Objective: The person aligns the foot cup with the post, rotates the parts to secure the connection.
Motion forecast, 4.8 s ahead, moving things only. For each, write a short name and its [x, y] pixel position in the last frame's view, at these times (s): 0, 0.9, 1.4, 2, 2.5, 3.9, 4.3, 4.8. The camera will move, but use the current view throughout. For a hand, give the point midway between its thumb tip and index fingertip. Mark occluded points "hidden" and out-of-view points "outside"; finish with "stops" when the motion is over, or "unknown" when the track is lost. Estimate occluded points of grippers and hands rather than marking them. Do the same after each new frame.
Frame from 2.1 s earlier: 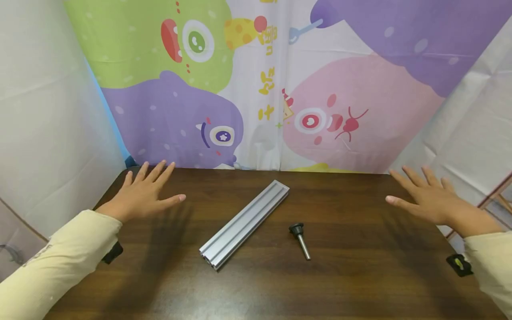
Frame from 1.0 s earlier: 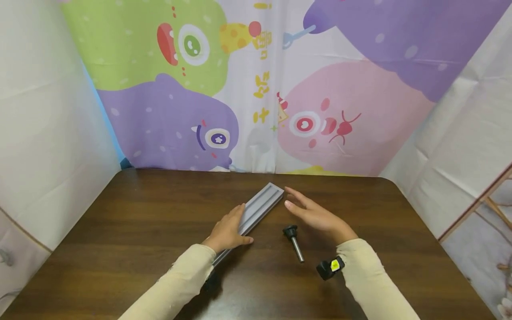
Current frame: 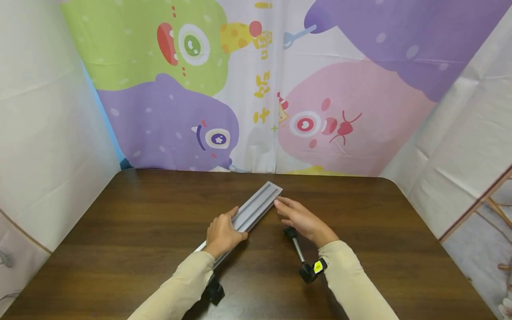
silver aluminum extrusion post: [241, 225] [238, 216] [237, 215] [241, 212] [242, 208] [264, 216] stops
left hand: [241, 216] [236, 211] [236, 210] [236, 206] [238, 205] [261, 228] stops
right hand: [273, 198] [252, 194] [250, 192] [252, 186] [247, 178] [263, 200] stops

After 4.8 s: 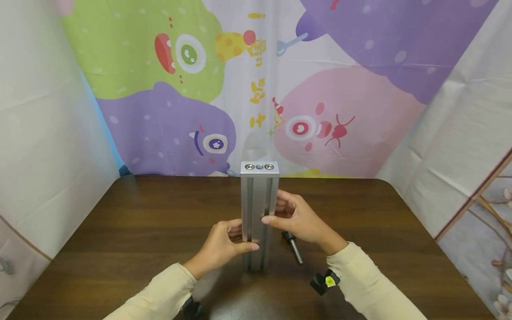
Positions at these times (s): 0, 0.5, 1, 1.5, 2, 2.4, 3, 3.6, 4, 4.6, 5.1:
black foot cup with threaded stem: [292, 244] [292, 244] [292, 244] [292, 244] [292, 244] [292, 244] [294, 245] [301, 242] [307, 240] [318, 217] [320, 176]
left hand: [256, 231] [256, 234] [255, 240] stops
right hand: [257, 204] [257, 204] [257, 204] [259, 205] [282, 220] [279, 225] [281, 231] [294, 227] [304, 227] [319, 207] [326, 167]

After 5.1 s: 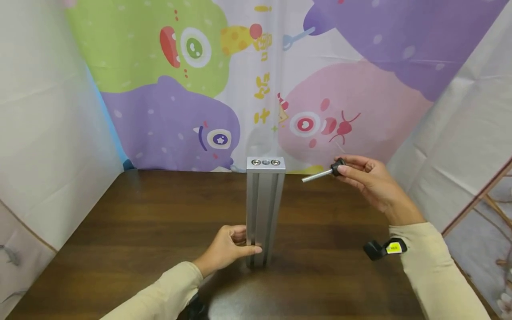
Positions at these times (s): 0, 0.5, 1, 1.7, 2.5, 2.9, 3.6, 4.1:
black foot cup with threaded stem: [326, 172] [322, 149] [309, 143] [301, 145] [286, 138] [280, 132] [271, 132] [268, 133]
right hand: [331, 164] [330, 140] [318, 132] [309, 133] [288, 123] [275, 116] [260, 121] [256, 126]

